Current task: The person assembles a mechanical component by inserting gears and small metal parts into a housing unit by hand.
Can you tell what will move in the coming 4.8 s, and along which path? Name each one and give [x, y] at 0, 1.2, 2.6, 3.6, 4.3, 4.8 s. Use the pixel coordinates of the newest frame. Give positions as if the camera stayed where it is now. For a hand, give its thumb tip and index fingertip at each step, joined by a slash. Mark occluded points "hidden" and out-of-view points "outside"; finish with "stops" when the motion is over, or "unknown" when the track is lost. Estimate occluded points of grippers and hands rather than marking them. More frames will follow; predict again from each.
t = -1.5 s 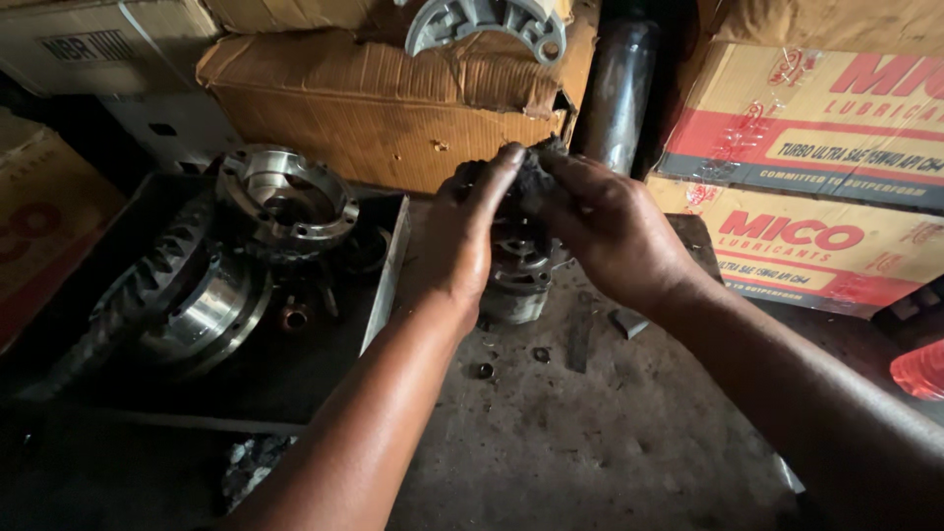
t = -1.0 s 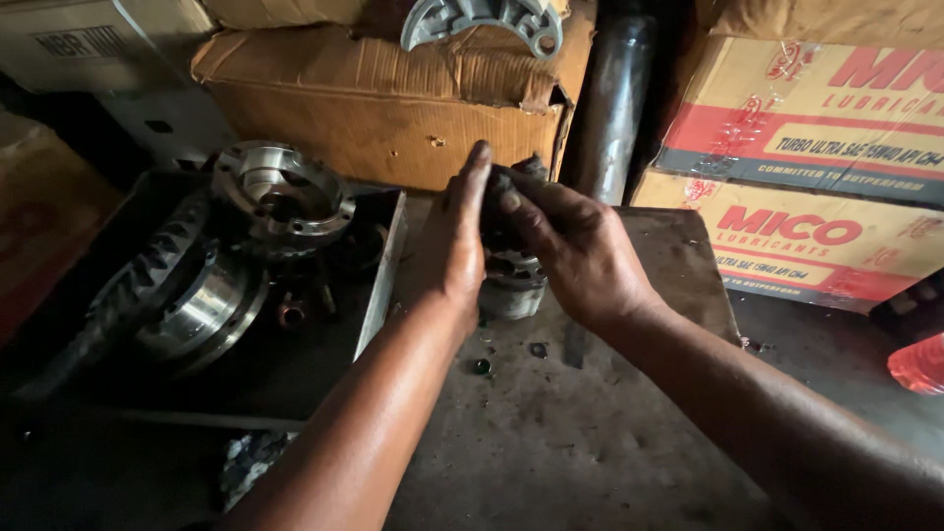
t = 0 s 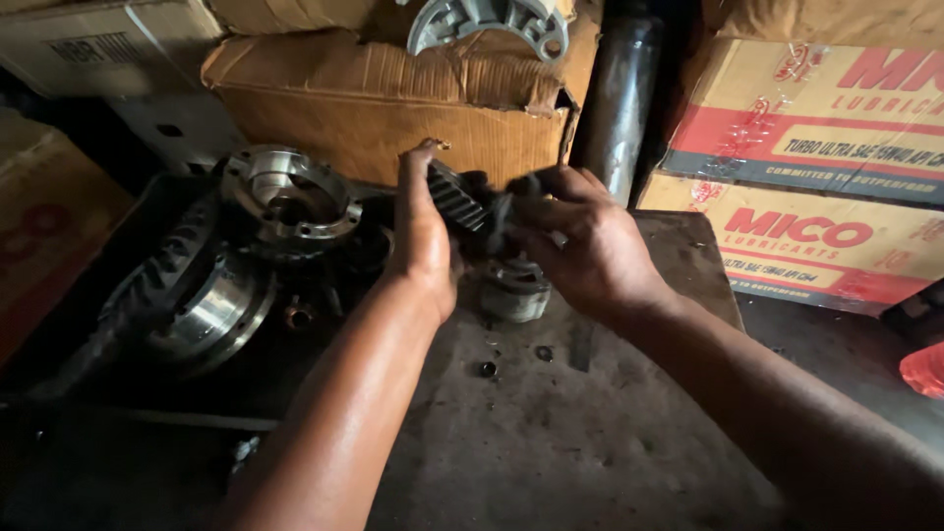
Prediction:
dark helical gear: [457, 198] [467, 194] [497, 205] [489, 207] [471, 186] [496, 174]
dark greasy rag: [513, 209] [536, 201] [524, 224] [513, 230] [504, 220] [524, 183]
left hand: [424, 149]/[472, 174] [434, 133]/[446, 124] [479, 173]/[499, 176] [470, 173]/[490, 175] [441, 152]/[462, 165] [472, 127]/[497, 154]
right hand: [513, 227]/[509, 199] [535, 193]/[533, 172] [526, 228]/[528, 211] [513, 219]/[506, 211] [491, 239]/[492, 211] [519, 204]/[513, 188]

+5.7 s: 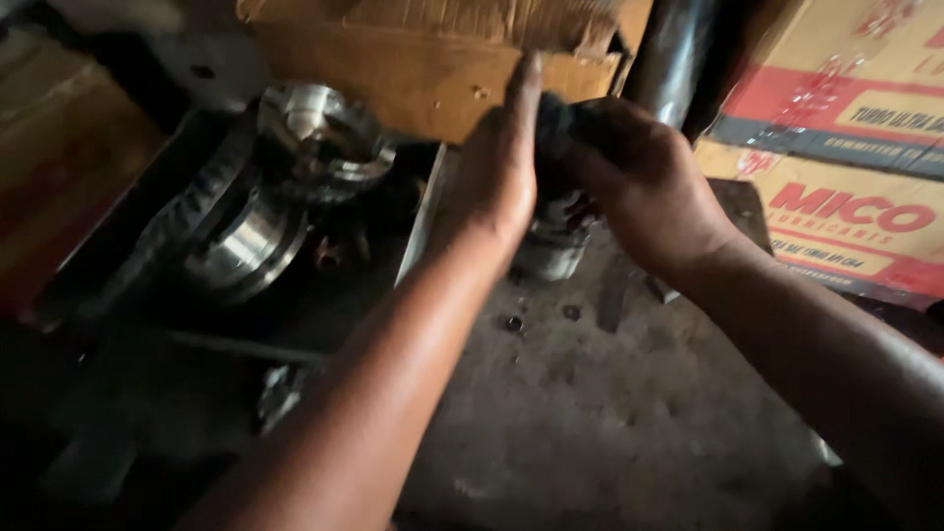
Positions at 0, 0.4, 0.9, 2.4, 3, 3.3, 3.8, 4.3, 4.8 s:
dark helical gear: [533, 139] [531, 143] [560, 123] [532, 152] [524, 166] [520, 172] [515, 182] [535, 167] [526, 167]
dark greasy rag: [563, 140] [566, 165] [606, 132] [566, 173] [592, 169] [571, 185] [554, 221] [564, 202] [572, 185]
left hand: [523, 67]/[540, 126] [509, 84]/[529, 116] [566, 94]/[580, 155] [506, 91]/[504, 79] [546, 139]/[552, 147] [528, 132]/[549, 158] [503, 130]/[515, 149] [517, 133]/[534, 149] [524, 147]/[542, 166]
right hand: [564, 147]/[559, 124] [549, 196]/[546, 180] [597, 140]/[603, 110] [562, 191]/[558, 173] [574, 163]/[567, 146] [564, 169]/[556, 155] [546, 230]/[526, 214] [560, 204]/[549, 197] [568, 172]/[570, 158]

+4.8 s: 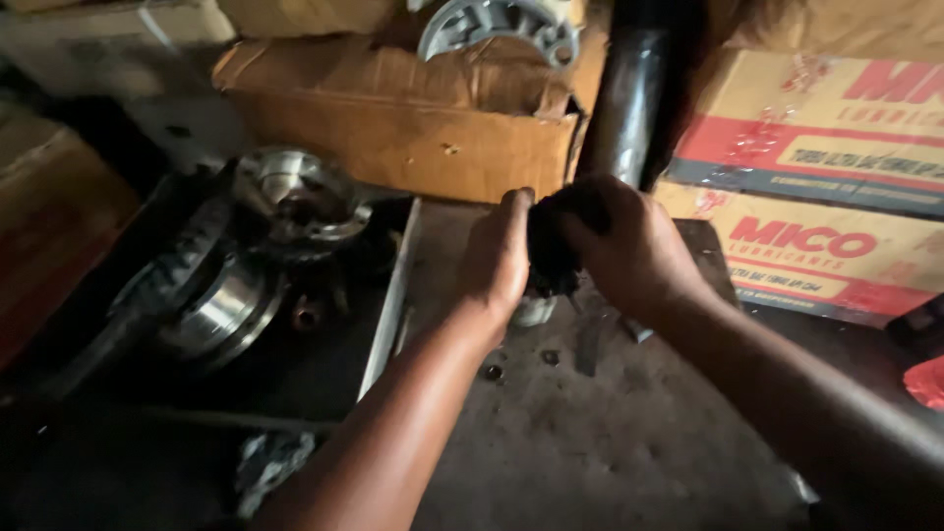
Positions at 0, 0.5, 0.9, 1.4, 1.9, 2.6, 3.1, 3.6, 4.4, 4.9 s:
dark helical gear: [519, 213] [511, 214] [504, 215] [517, 222] [542, 259] [524, 248] [538, 227] [546, 241] [545, 199] [542, 213]
dark greasy rag: [561, 233] [562, 238] [534, 260] [567, 251] [595, 221] [548, 215] [608, 195] [597, 313] stops
left hand: [516, 195]/[536, 209] [520, 202]/[552, 218] [489, 188]/[534, 212] [499, 178]/[504, 185] [554, 176]/[558, 183] [517, 164]/[525, 191] [542, 219]/[520, 195] [528, 210]/[536, 227] [517, 207]/[512, 216] [512, 217]/[506, 220]
right hand: [558, 219]/[560, 205] [561, 219]/[551, 214] [536, 244]/[523, 233] [559, 255]/[562, 252] [564, 249]/[557, 208] [536, 246]/[527, 195] [603, 189]/[604, 180] [604, 205]/[600, 198] [548, 235]/[544, 169] [529, 244]/[528, 182]

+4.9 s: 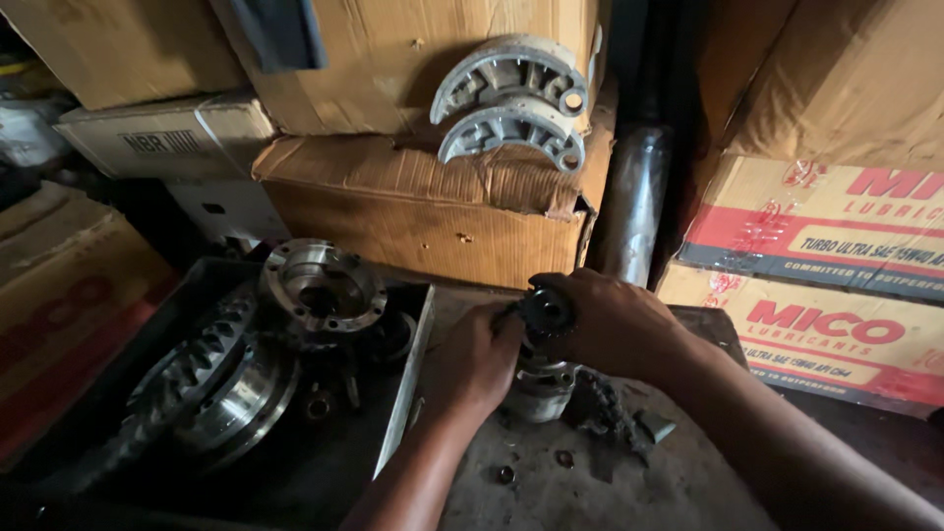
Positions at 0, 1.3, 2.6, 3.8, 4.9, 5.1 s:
dark helical gear: [547, 311] [541, 310] [544, 315] [548, 317] [570, 266] [592, 262]
left hand: [517, 315]/[512, 315] [518, 314]/[515, 318] [533, 310]/[528, 291] [529, 324]/[510, 311] [517, 331]/[518, 322] [531, 351]/[531, 327]
right hand: [535, 343]/[532, 280] [553, 310]/[565, 296] [540, 350]/[549, 288] [540, 346]/[541, 285] [551, 301]/[562, 245] [576, 292]/[594, 233]

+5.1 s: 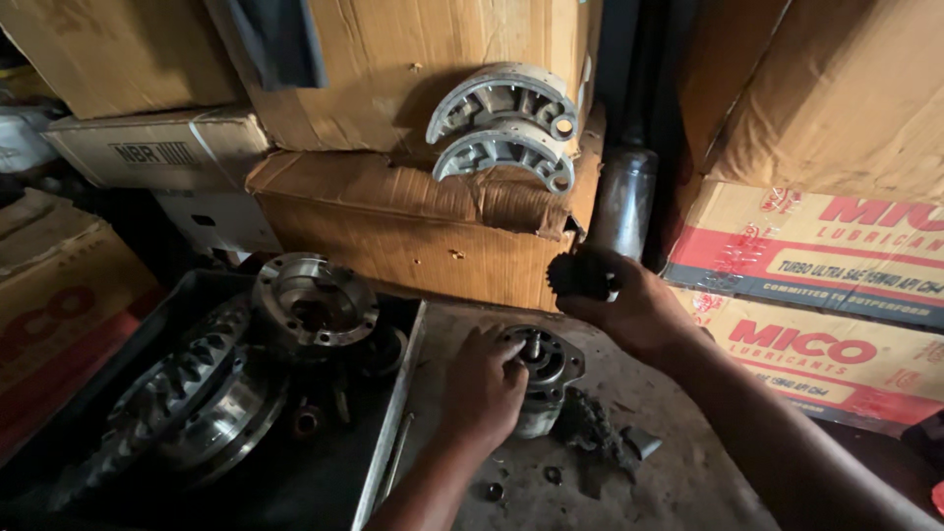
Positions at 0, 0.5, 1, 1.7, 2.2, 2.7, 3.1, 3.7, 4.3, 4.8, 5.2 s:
dark helical gear: [580, 277] [571, 294] [578, 308] [567, 301] [578, 305] [573, 314] [539, 332] [533, 342] [532, 336] [537, 345] [533, 346]
metal pump housing with shaft: [540, 383] [540, 383] [535, 387] [539, 407] [541, 393] [539, 384] [525, 393] [528, 396] stops
left hand: [520, 364]/[519, 341] [524, 366]/[520, 331] [540, 345]/[535, 328] [527, 348]/[496, 343] [523, 349]/[517, 336] [518, 353]/[512, 336] [493, 335]/[499, 336] [505, 330]/[513, 343] [507, 322]/[512, 337] [514, 323]/[520, 349] [512, 332]/[513, 358]
right hand: [564, 307]/[582, 249] [560, 323]/[579, 255] [562, 315]/[578, 280] [556, 281]/[573, 273] [573, 305]/[581, 283] [560, 328]/[582, 284] [545, 371]/[544, 278] [530, 386]/[534, 284] [514, 371]/[548, 317] [519, 373]/[531, 306] [523, 384]/[531, 307]

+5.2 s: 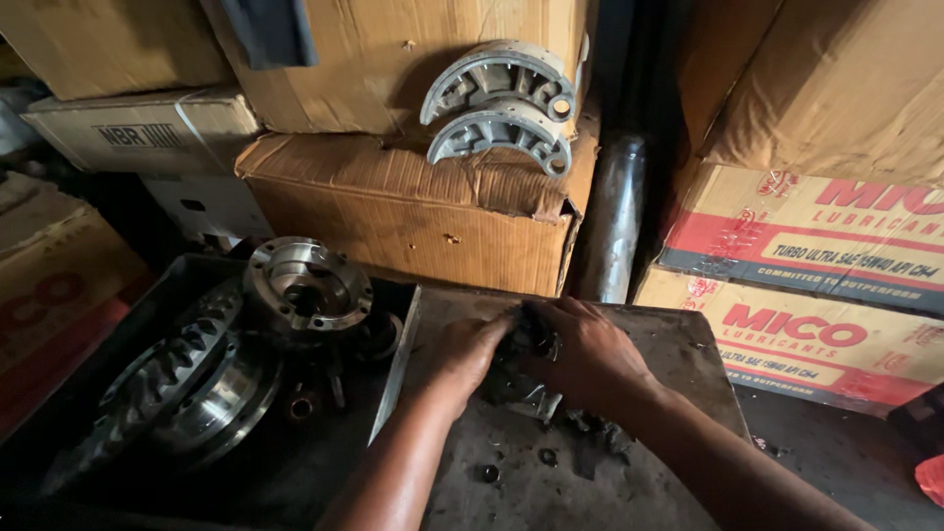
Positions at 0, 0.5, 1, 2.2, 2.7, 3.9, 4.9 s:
left hand: [509, 317]/[510, 343] [492, 317]/[476, 316] [512, 322]/[492, 335] [524, 331]/[514, 314] [532, 331]/[519, 307] [522, 330]/[515, 314] [521, 327]/[515, 313]
right hand: [521, 368]/[529, 292] [520, 363]/[539, 291] [530, 356]/[544, 293] [530, 367]/[524, 319] [528, 362]/[542, 322] [516, 369]/[520, 305] [514, 360]/[549, 319]

